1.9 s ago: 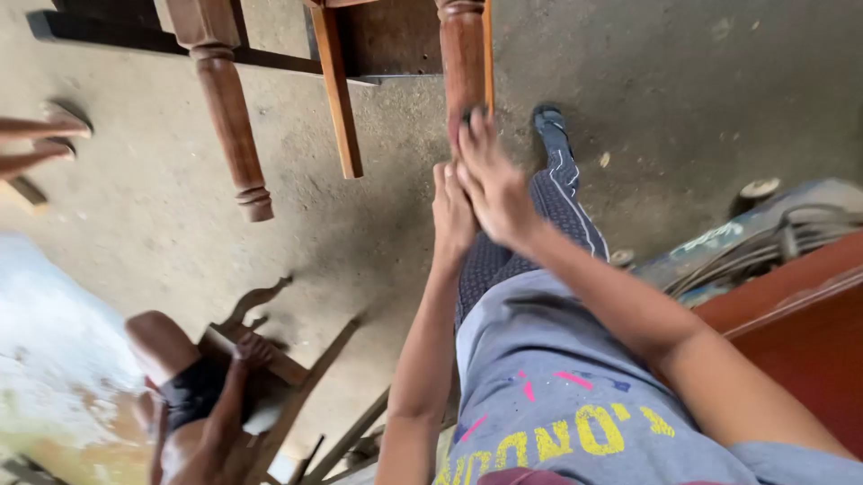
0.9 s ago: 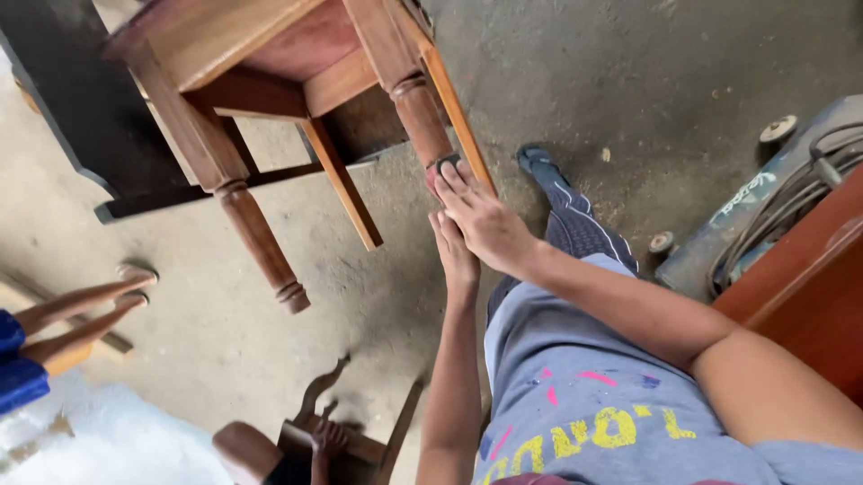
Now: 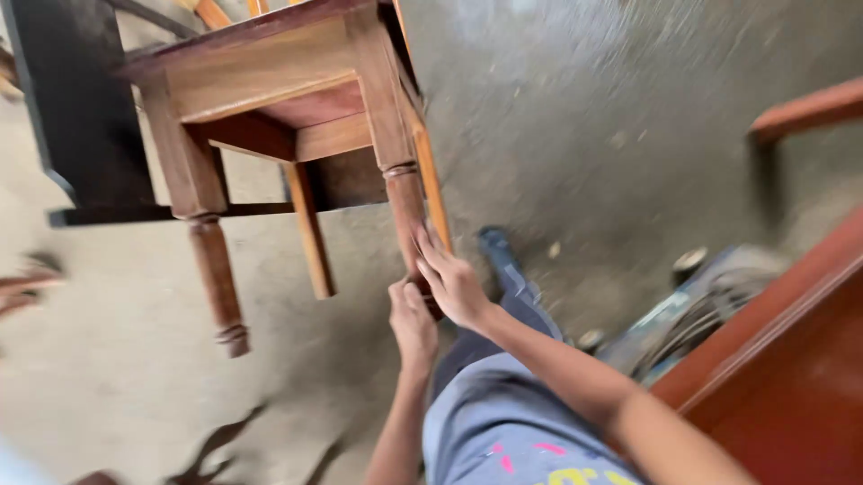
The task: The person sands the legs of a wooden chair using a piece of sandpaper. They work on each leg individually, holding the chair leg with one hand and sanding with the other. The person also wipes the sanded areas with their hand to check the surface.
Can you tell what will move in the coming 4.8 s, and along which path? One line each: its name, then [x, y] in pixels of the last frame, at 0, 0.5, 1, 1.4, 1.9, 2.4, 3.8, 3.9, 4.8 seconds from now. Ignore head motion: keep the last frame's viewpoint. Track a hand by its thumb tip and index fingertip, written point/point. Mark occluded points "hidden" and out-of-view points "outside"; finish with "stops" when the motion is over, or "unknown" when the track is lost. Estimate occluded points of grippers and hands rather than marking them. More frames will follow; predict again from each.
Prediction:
folded dark sandpaper: [409, 171] [408, 180] [417, 194] [407, 196] [428, 244] [425, 271] [389, 187] [410, 250] hidden
left hand: [406, 282]/[411, 278] [421, 277]/[423, 285] [444, 301]/[413, 274] [454, 305]/[416, 271] [458, 309]/[419, 273] [455, 311]/[424, 301] [428, 289]/[446, 288] [430, 289]/[448, 288] [433, 303]/[441, 297]
right hand: [419, 261]/[416, 230] [409, 208]/[408, 173] [412, 222]/[409, 187] [400, 225]/[396, 196] [433, 260]/[429, 234] [408, 249]/[400, 224] [416, 215]/[393, 205] [436, 276]/[417, 268] [408, 295]/[404, 283]

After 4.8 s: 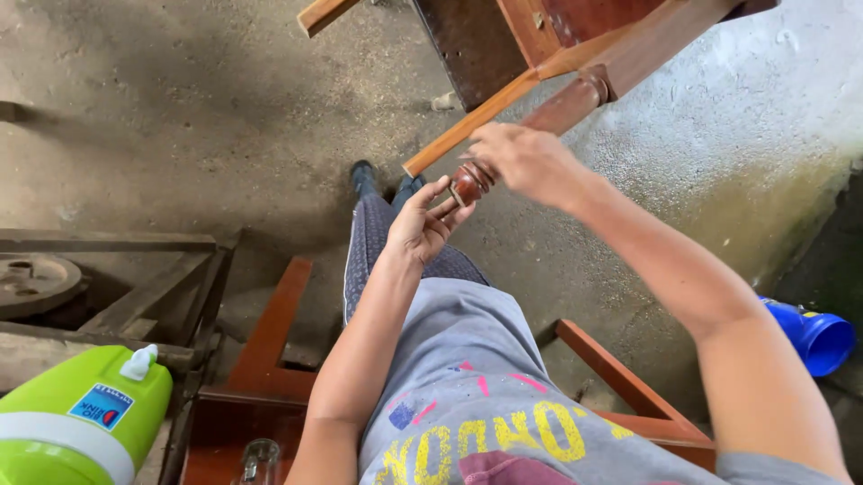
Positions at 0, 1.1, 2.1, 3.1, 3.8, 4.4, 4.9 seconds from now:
folded dark sandpaper: hidden hidden [670, 30] [603, 38] [585, 38] [582, 39] [589, 52]
left hand: [447, 182]/[448, 185] [437, 182]/[425, 192] [591, 106]/[573, 51] [548, 98]/[553, 101] [543, 100]/[550, 102] [547, 115]/[546, 104] [546, 102]/[548, 105]
right hand: [476, 156]/[477, 144] [509, 143]/[492, 144] [646, 19]/[657, 8] [589, 55]/[614, 50] [575, 54]/[605, 49] [574, 48]/[604, 49] [581, 65]/[610, 66]

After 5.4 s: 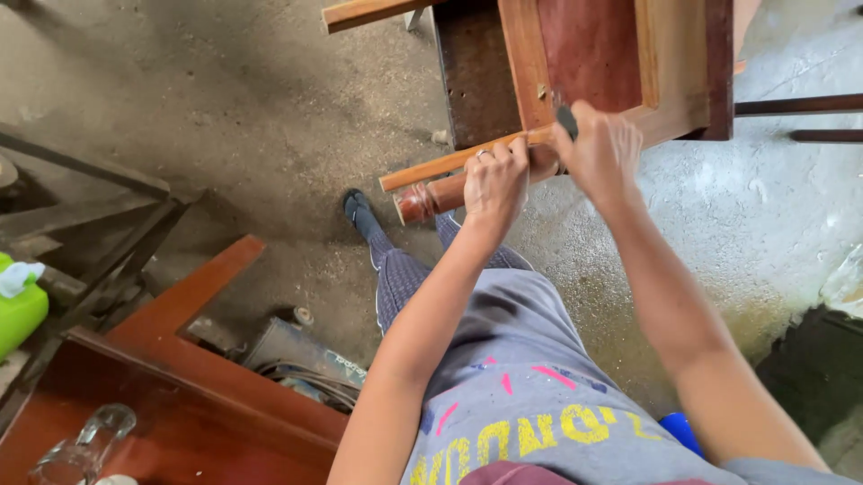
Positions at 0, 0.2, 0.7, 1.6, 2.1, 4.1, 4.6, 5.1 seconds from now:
folded dark sandpaper: [565, 120] [558, 112] [588, 180] hidden hidden hidden [577, 191] [584, 145]
right hand: [552, 130]/[578, 138] [549, 124]/[575, 131] [574, 164]/[589, 184] [578, 122]/[587, 141] unknown

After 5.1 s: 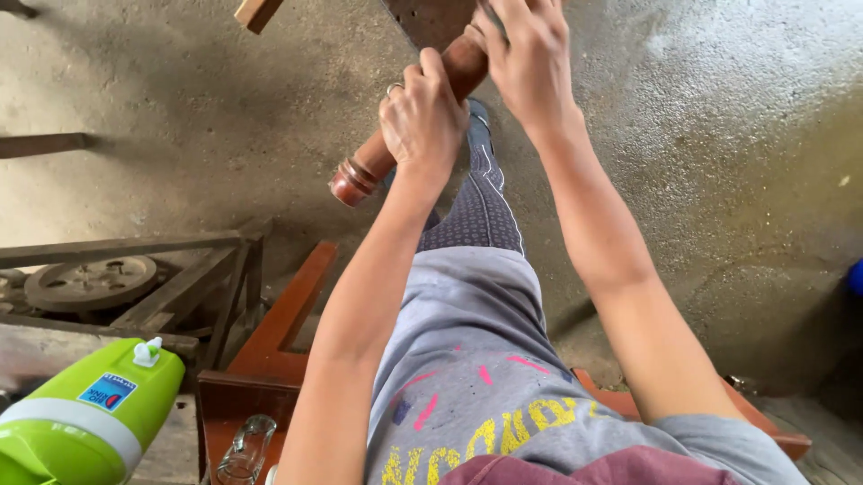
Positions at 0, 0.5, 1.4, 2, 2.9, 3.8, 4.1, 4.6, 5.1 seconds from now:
folded dark sandpaper: [491, 16] [457, 0] outside outside [467, 41] outside outside [423, 137] [513, 74]
left hand: [449, 90]/[433, 77] [445, 92]/[431, 75] [433, 91]/[429, 79] [413, 85]/[425, 90] [417, 90]/[418, 85] [420, 82]/[425, 80] [414, 97]/[419, 86] [435, 163]/[392, 159] [511, 59]/[488, 70]
right hand: [479, 14]/[489, 21] [468, 4]/[465, 5] [463, 13]/outside [462, 28]/[468, 7] [483, 57]/[488, 32] [488, 40]/[488, 28] [336, 4]/outside [418, 106]/[409, 104] [537, 43]/[469, 11]

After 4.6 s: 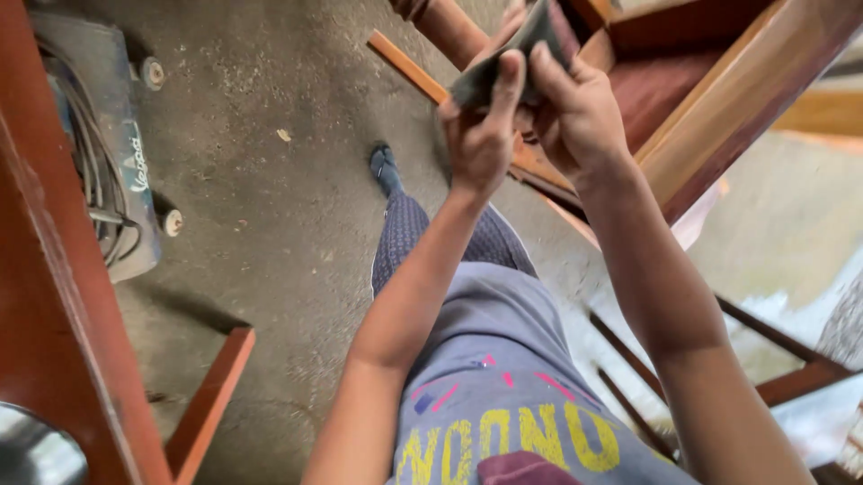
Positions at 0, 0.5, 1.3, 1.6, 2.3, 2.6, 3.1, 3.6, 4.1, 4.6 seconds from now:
folded dark sandpaper: [519, 61] [516, 153] [532, 147] [531, 146] [551, 148] [549, 143] [510, 147] [530, 127] [501, 143] [525, 139]
left hand: [519, 71]/[504, 23] [529, 149]/[519, 130] [513, 148]/[522, 148] [515, 158]/[522, 146] [527, 160]/[531, 154] [529, 161]/[532, 156] [518, 150]/[524, 143] [551, 127]/[559, 120] [516, 141]/[530, 125] [524, 142]/[534, 143]
right hand: [542, 53]/[532, 45] [544, 167]/[566, 104] [544, 160]/[574, 114] [542, 161]/[576, 115] [540, 164]/[578, 118] [541, 163]/[575, 117] [543, 164]/[577, 117] [552, 161]/[587, 111] stops

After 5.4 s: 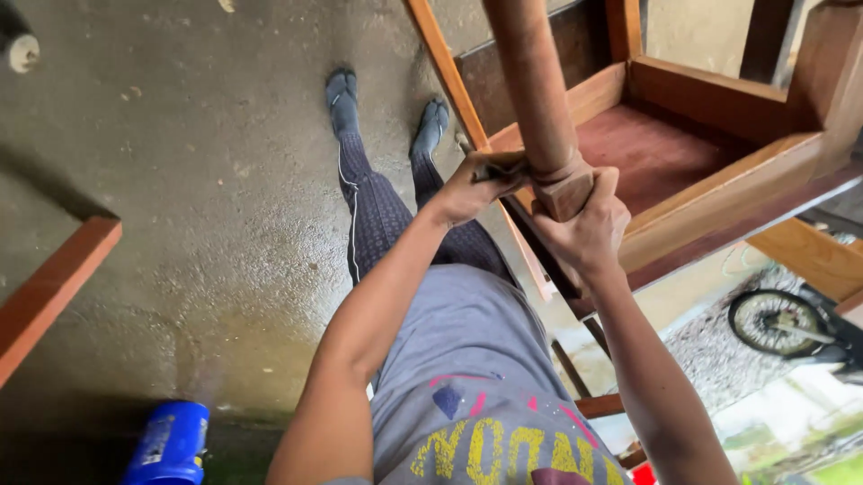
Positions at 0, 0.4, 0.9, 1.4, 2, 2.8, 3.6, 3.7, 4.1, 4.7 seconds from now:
folded dark sandpaper: [499, 167] [496, 168] [493, 195] [534, 181] [546, 192] [592, 146] [605, 116] [602, 111] [632, 152] [681, 222]
left hand: [533, 179]/[536, 170] [543, 179]/[541, 177] [500, 211]/[515, 187] [536, 192]/[539, 156] [567, 214]/[548, 186] [559, 171]/[573, 143] [585, 127]/[577, 130] [581, 124]/[577, 126] [617, 151]/[604, 164] [631, 226]/[642, 174]
right hand: [537, 216]/[588, 184] [528, 216]/[580, 184] [525, 217]/[576, 184] [528, 211]/[574, 176] [538, 201]/[578, 182] [545, 198]/[584, 164] [538, 224]/[585, 188] [537, 225]/[584, 188] [541, 227]/[588, 195] [660, 230]/[671, 219]

